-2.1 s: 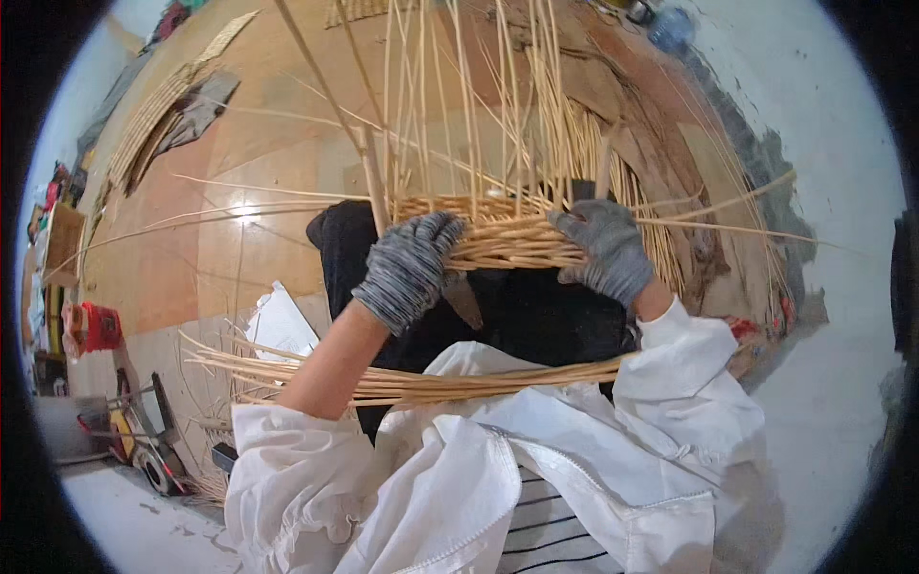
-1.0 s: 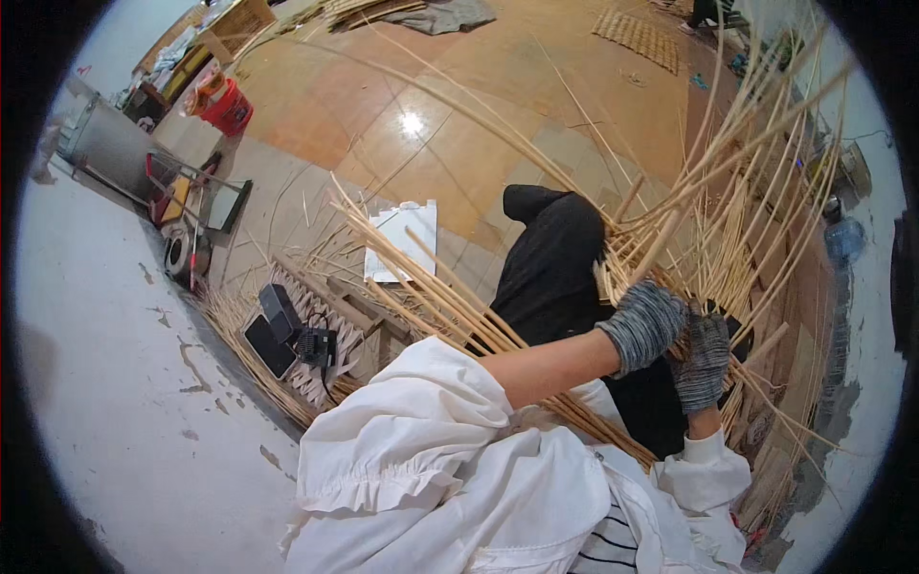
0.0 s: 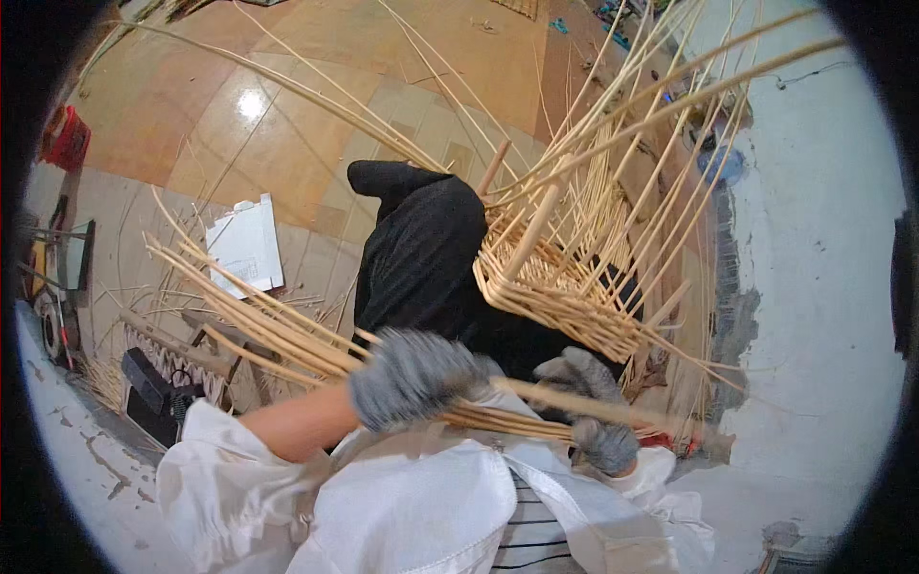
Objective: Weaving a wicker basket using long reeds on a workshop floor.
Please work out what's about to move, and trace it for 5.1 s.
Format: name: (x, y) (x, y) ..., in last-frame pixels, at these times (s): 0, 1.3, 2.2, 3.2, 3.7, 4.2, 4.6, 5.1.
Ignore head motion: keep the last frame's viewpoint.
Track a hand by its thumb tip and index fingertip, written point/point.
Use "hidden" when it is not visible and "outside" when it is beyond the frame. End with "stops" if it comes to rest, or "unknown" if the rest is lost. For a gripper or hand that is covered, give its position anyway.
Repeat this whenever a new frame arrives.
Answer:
partly woven wicker basket: (560, 284) (571, 273) (559, 275) (522, 267) (536, 273) (551, 291) (540, 285) (557, 290)
single long reed: (560, 399) (594, 343) (632, 308) (698, 349) (698, 349) (677, 341) hidden hidden
left hand: (451, 359)/(466, 347) (533, 233)/(516, 244) (525, 160)/(542, 207) (487, 256)/(473, 242) (489, 262)/(470, 250) (523, 257)/(493, 247) (505, 240)/(465, 239) (519, 168)/(474, 169)
right hand: (579, 432)/(571, 375) (569, 357)/(570, 329) (623, 296)/(612, 290) (541, 149)/(572, 106) (639, 140)/(620, 152) (648, 311)/(632, 314) (618, 284)/(613, 279) (622, 308)/(614, 316)

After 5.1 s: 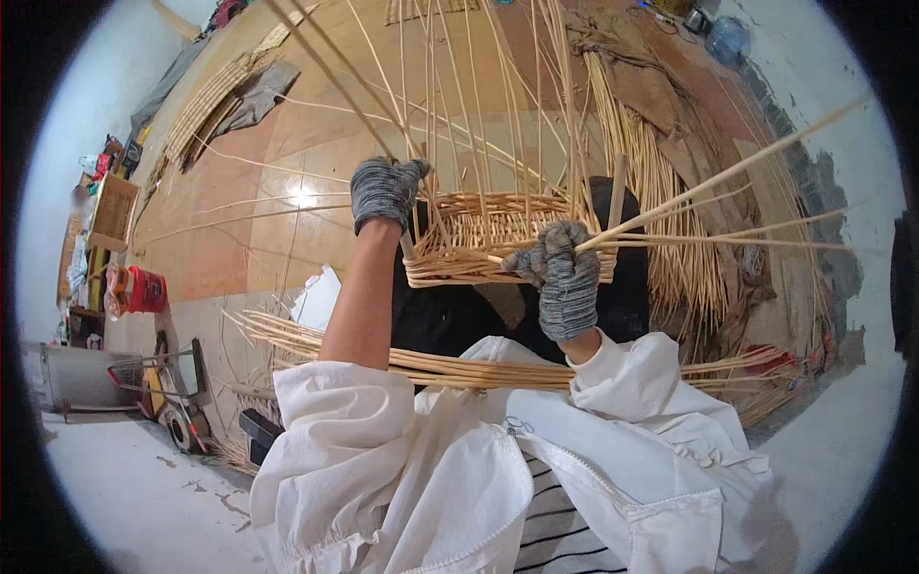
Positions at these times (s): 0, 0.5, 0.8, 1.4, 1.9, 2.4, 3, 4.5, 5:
partly woven wicker basket: (500, 240) (515, 239) (519, 237) (516, 239) (505, 241) (506, 235) (513, 241) (505, 246) (522, 242)
left hand: (429, 161)/(405, 181) (514, 237)/(503, 237) (515, 230)/(497, 242) (530, 234)/(504, 231) (556, 210)/(528, 173) (581, 218)/(563, 213) (618, 274)/(592, 217) (722, 298)/(716, 289) (512, 215)/(513, 212)
right hand: (555, 227)/(555, 239) (638, 225)/(638, 223) (514, 107)/(509, 63) (676, 217)/(650, 234) (686, 207)/(684, 201) (592, 114)/(607, 108) (659, 232)/(659, 237) (603, 217)/(615, 227) (602, 245)/(620, 230)

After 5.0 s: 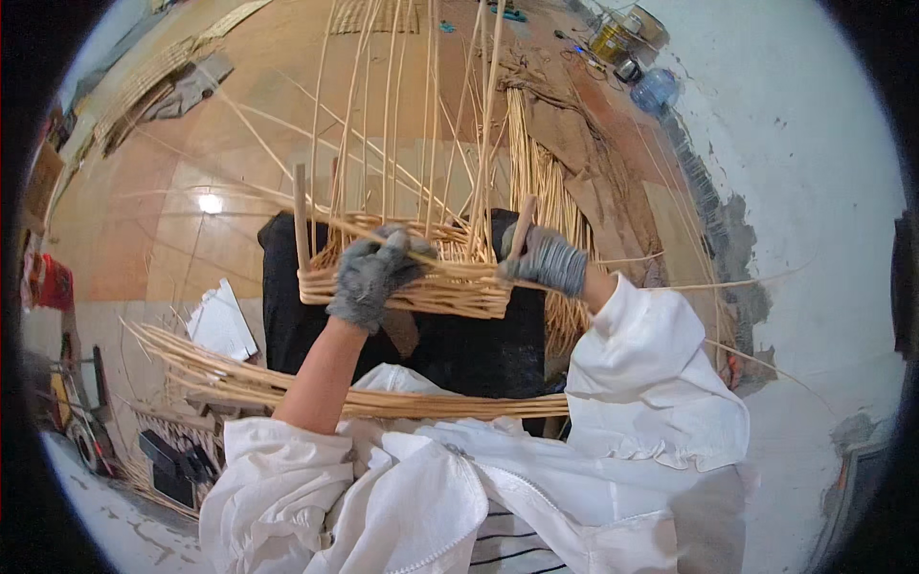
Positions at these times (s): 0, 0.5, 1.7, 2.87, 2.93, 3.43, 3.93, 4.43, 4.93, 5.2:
partly woven wicker basket: (416, 268) (439, 278) (414, 256) (350, 250) (359, 265) (425, 237) (389, 243) (404, 260) (398, 251) (404, 256)
bundle of long reeds: (424, 406) (424, 406) (365, 397) (340, 408) (340, 408) (340, 408) (340, 408) (340, 408) (340, 408) (308, 402)
left hand: (408, 240)/(410, 237) (535, 183)/(535, 171) (368, 364)/(371, 346) (259, 214)/(254, 212) (286, 238)/(279, 232) (364, 205)/(354, 199) (340, 218)/(326, 208) (394, 306)/(409, 263) (332, 309)/(334, 272) (213, 382)/(228, 380)
right hand: (498, 273)/(517, 260) (492, 260)/(506, 246) (409, 293)/(400, 239) (414, 265)/(427, 194) (422, 294)/(437, 242) (487, 137)/(491, 145) (386, 82)/(399, 38) (447, 303)/(470, 263) (452, 296)/(466, 261) (375, 399)/(373, 379)

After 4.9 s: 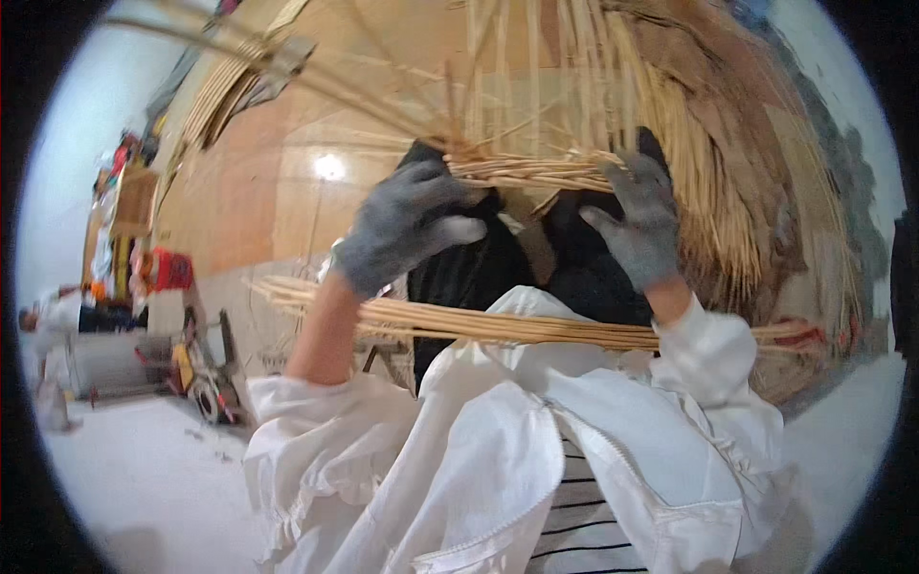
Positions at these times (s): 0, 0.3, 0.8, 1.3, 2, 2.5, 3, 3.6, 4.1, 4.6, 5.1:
partly woven wicker basket: (531, 168) (539, 173) (539, 173) (539, 173) (551, 168) (546, 178) (532, 173) (543, 173) (543, 170) (556, 164) (557, 167)
bundle of long reeds: (495, 327) (447, 325) (471, 312) (539, 332) stops
single long reed: hidden (406, 346) (469, 280) (690, 262) (729, 137) (727, 156) (740, 160) (697, 116) (711, 180) (757, 146) (757, 146)
left hand: (468, 227)/(468, 192) (343, 318)/(359, 315) (384, 279)/(369, 276) (503, 285)/(508, 270) (526, 142)/(525, 160) (515, 149)/(507, 160) (583, 164)/(562, 166) (587, 192)/(574, 192) (598, 197)/(576, 191) (574, 211)/(592, 164) (626, 215)/(630, 149)
right hand: (591, 212)/(602, 176) (513, 324)/(511, 304) (560, 291)/(558, 284) (655, 287)/(656, 261) (680, 174)/(667, 176) (663, 180)/(648, 185) (648, 184)/(635, 189) (696, 116)/(698, 122) (706, 190)/(701, 192) (621, 220)/(637, 175) (624, 138)/(623, 109)

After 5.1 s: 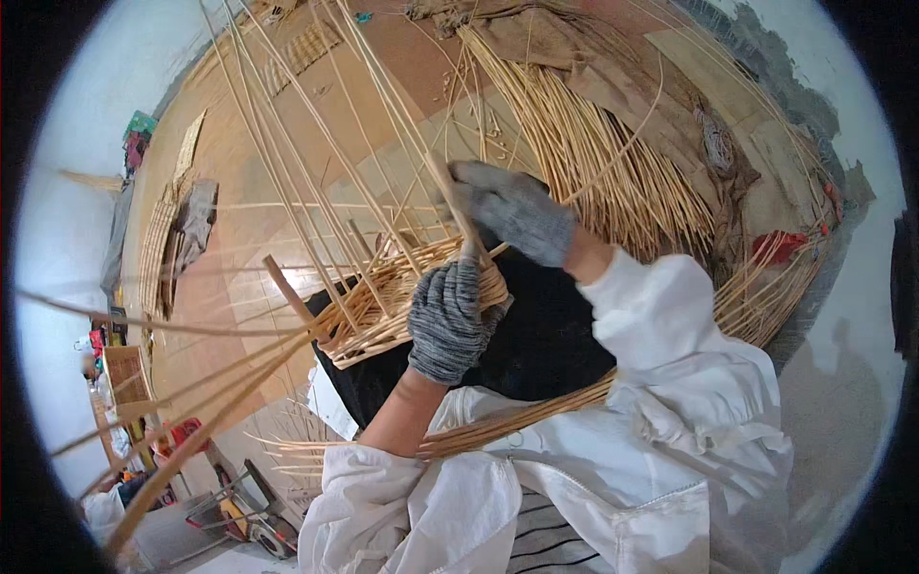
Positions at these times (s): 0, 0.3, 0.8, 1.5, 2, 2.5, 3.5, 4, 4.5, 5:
partly woven wicker basket: (409, 298) (412, 297) (413, 292) (395, 310) (406, 306) (421, 307) (402, 310) (389, 302) (392, 319) (392, 319)
bundle of long reeds: (488, 428) (488, 428) (488, 428) (488, 428) (488, 428) (488, 428) (488, 428) (488, 428) (449, 442) (421, 435)
single long reed: (610, 165) (610, 165) (606, 184) (694, 342) (690, 233) (224, 357) hidden hidden hidden hidden
left hand: (504, 305)/(469, 247) (508, 308)/(481, 255) (506, 312)/(470, 245) (517, 303)/(482, 240) (642, 275)/(627, 260) (354, 285)/(344, 274) (467, 317)/(451, 252) (398, 320)/(377, 283) (382, 472)/(382, 451) (356, 444)/(353, 431)
right hand: (462, 234)/(452, 193) (448, 152)/(464, 189) (558, 214)/(549, 223) (558, 291)/(541, 279) (475, 237)/(500, 223) (462, 292)/(474, 254) (483, 314)/(469, 260) (447, 298)/(452, 261) (500, 440)/(499, 406) (479, 431)/(473, 416)

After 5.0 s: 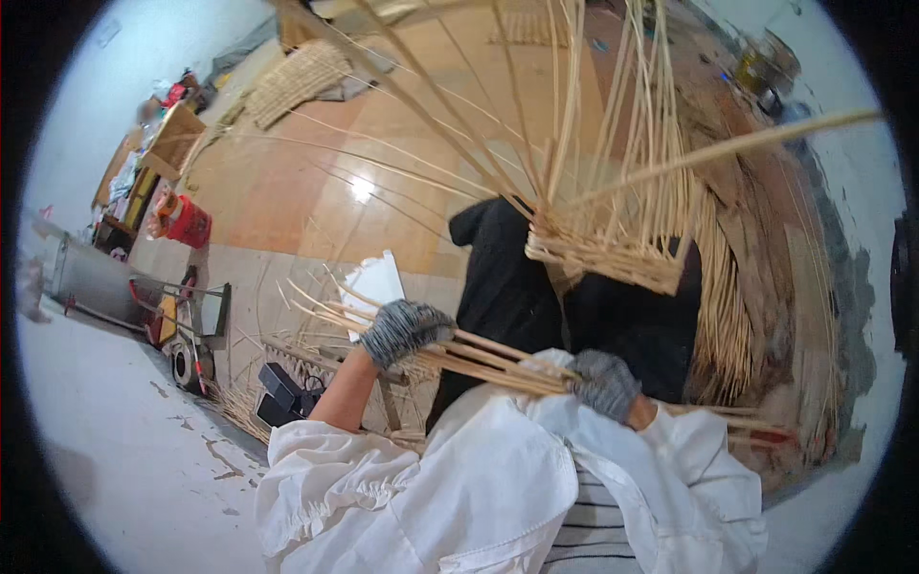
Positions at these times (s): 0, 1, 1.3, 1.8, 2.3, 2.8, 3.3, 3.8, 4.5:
partly woven wicker basket: (606, 251) (606, 251) (601, 245) (587, 257) (608, 258) (596, 259) (610, 257) stops
bundle of long reeds: (495, 367) (573, 394) stops
single long reed: (488, 344) (746, 310) (760, 291) (738, 265) (744, 264) (711, 155) (680, 106) (760, 269) (757, 282)
left hand: (442, 333)/(446, 321) (588, 332)/(596, 323) (582, 223)/(589, 212) (565, 185)/(557, 184) (604, 235)/(589, 237) (620, 251)/(593, 249) (624, 231)/(595, 239) (637, 251)/(601, 249) (598, 273)/(612, 255)
right hand: (565, 388)/(566, 374) (698, 307)/(696, 307) (731, 287)/(723, 287) (687, 255)/(675, 255) (681, 254)/(669, 257) (679, 186)/(681, 177) (681, 118)/(680, 116) (748, 260)/(730, 261) (642, 296)/(660, 268)

